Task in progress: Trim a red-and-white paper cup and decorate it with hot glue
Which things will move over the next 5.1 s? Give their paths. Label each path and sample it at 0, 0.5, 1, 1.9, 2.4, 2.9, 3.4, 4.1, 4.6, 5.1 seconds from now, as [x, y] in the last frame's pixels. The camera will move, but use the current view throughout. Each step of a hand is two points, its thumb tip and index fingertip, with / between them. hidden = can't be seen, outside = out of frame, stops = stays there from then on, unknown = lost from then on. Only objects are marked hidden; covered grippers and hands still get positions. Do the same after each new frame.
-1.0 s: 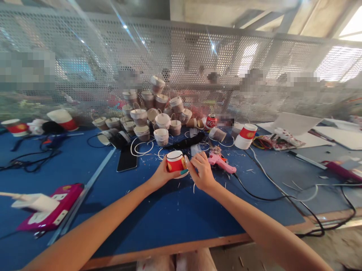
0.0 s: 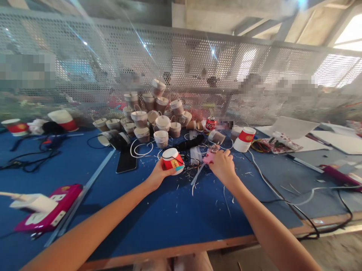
pink hot glue gun: [210, 157] [204, 150] [200, 160] [199, 161] [199, 160] [199, 160] [199, 159] stops
right hand: [213, 163]/[218, 155] [202, 153]/[201, 158] [195, 166]/[192, 165] [193, 166]/[193, 169] [193, 165]/[194, 168] [194, 165]/[195, 168] [194, 163]/[194, 166] [195, 162]/[193, 162] [195, 162]/[198, 166] [196, 161]/[198, 164]

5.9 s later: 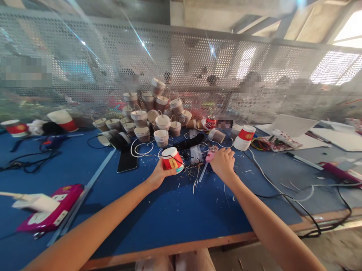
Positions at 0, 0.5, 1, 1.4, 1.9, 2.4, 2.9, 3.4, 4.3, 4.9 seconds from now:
red-and-white paper cup with black cord: [172, 160] [174, 160] [177, 162] [177, 163] [177, 165] [178, 166] [180, 167] [180, 169] [182, 171] [182, 172]
pink hot glue gun: [212, 156] [219, 159] stops
left hand: [178, 171]/[173, 157] [181, 171]/[174, 155] [182, 173]/[176, 157] [182, 175]/[178, 158] [181, 176]/[178, 161] [181, 176]/[179, 161] [181, 179]/[181, 162] [181, 182]/[182, 164] [184, 186]/[185, 164] [184, 187]/[185, 165]
right hand: [215, 157]/[219, 152] [184, 169]/[186, 159] [193, 164]/[191, 167] [194, 155]/[200, 165] [195, 151]/[198, 161] [194, 151]/[198, 162] [193, 152]/[197, 162] [192, 154]/[197, 163] [190, 157]/[195, 165] [190, 158]/[195, 165]

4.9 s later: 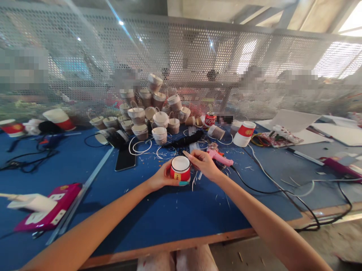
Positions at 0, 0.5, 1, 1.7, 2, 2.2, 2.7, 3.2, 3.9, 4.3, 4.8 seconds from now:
red-and-white paper cup with black cord: [180, 169] [181, 169] [172, 159] [171, 159] [173, 159] [172, 158] stops
left hand: [182, 185]/[184, 163] [181, 184]/[184, 164] [181, 168]/[173, 153] [181, 167]/[173, 154] [181, 168]/[174, 155] [181, 167]/[173, 154] [180, 167]/[173, 153] [180, 166]/[173, 152] [177, 165]/[171, 151] [171, 160]/[171, 152] [171, 161]/[172, 152]
right hand: [187, 155]/[193, 163] [188, 152]/[194, 163] [201, 148]/[198, 146] [183, 169]/[174, 152] [182, 170]/[181, 145] [182, 171]/[179, 147] [181, 173]/[180, 146] [194, 150]/[194, 150] [193, 153]/[192, 153] [194, 148]/[189, 153] [201, 145]/[201, 141]

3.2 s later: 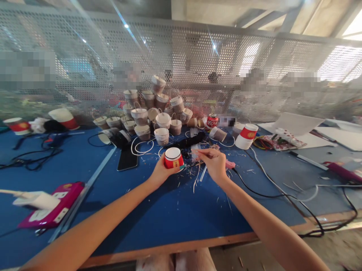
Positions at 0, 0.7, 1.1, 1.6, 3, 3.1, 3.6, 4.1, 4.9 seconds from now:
pink hot glue gun: [227, 163] [227, 163] [227, 163] [227, 163] [201, 152] [199, 154] [196, 156] [196, 156] [198, 154]
left hand: [182, 168]/[175, 153] [179, 166]/[173, 152] [173, 161]/[173, 153] stops
right hand: [196, 152]/[196, 151] [195, 155]/[194, 154] [196, 150]/[191, 154] [203, 147]/[203, 142] [196, 156]/[196, 161] [195, 158]/[193, 161] [191, 161]/[190, 163] stops

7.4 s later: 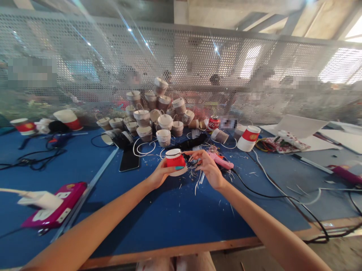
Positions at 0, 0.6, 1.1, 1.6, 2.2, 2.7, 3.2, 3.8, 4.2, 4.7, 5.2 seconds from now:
right hand: [202, 170]/[195, 159] [202, 166]/[197, 161] [199, 168]/[193, 162] [202, 162]/[199, 159] [194, 169]/[189, 170] [199, 165]/[194, 166] [199, 165]/[194, 166] [207, 157]/[208, 151] [200, 158]/[205, 153] [197, 160]/[199, 154] [213, 167]/[218, 157]

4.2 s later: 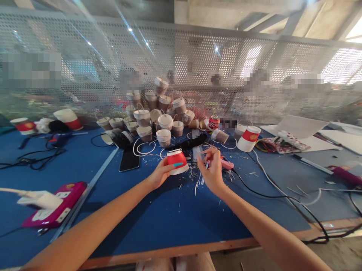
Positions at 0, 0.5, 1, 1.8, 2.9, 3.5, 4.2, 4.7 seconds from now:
pink hot glue gun: [223, 162] [223, 162] [214, 157] [211, 147] [200, 154] stops
right hand: [200, 158]/[205, 153] [197, 160]/[199, 154] [213, 167]/[218, 157] [203, 152]/[202, 154] [194, 161]/[194, 160] [194, 162]/[194, 161] [195, 162]/[190, 157] [194, 162]/[191, 159]

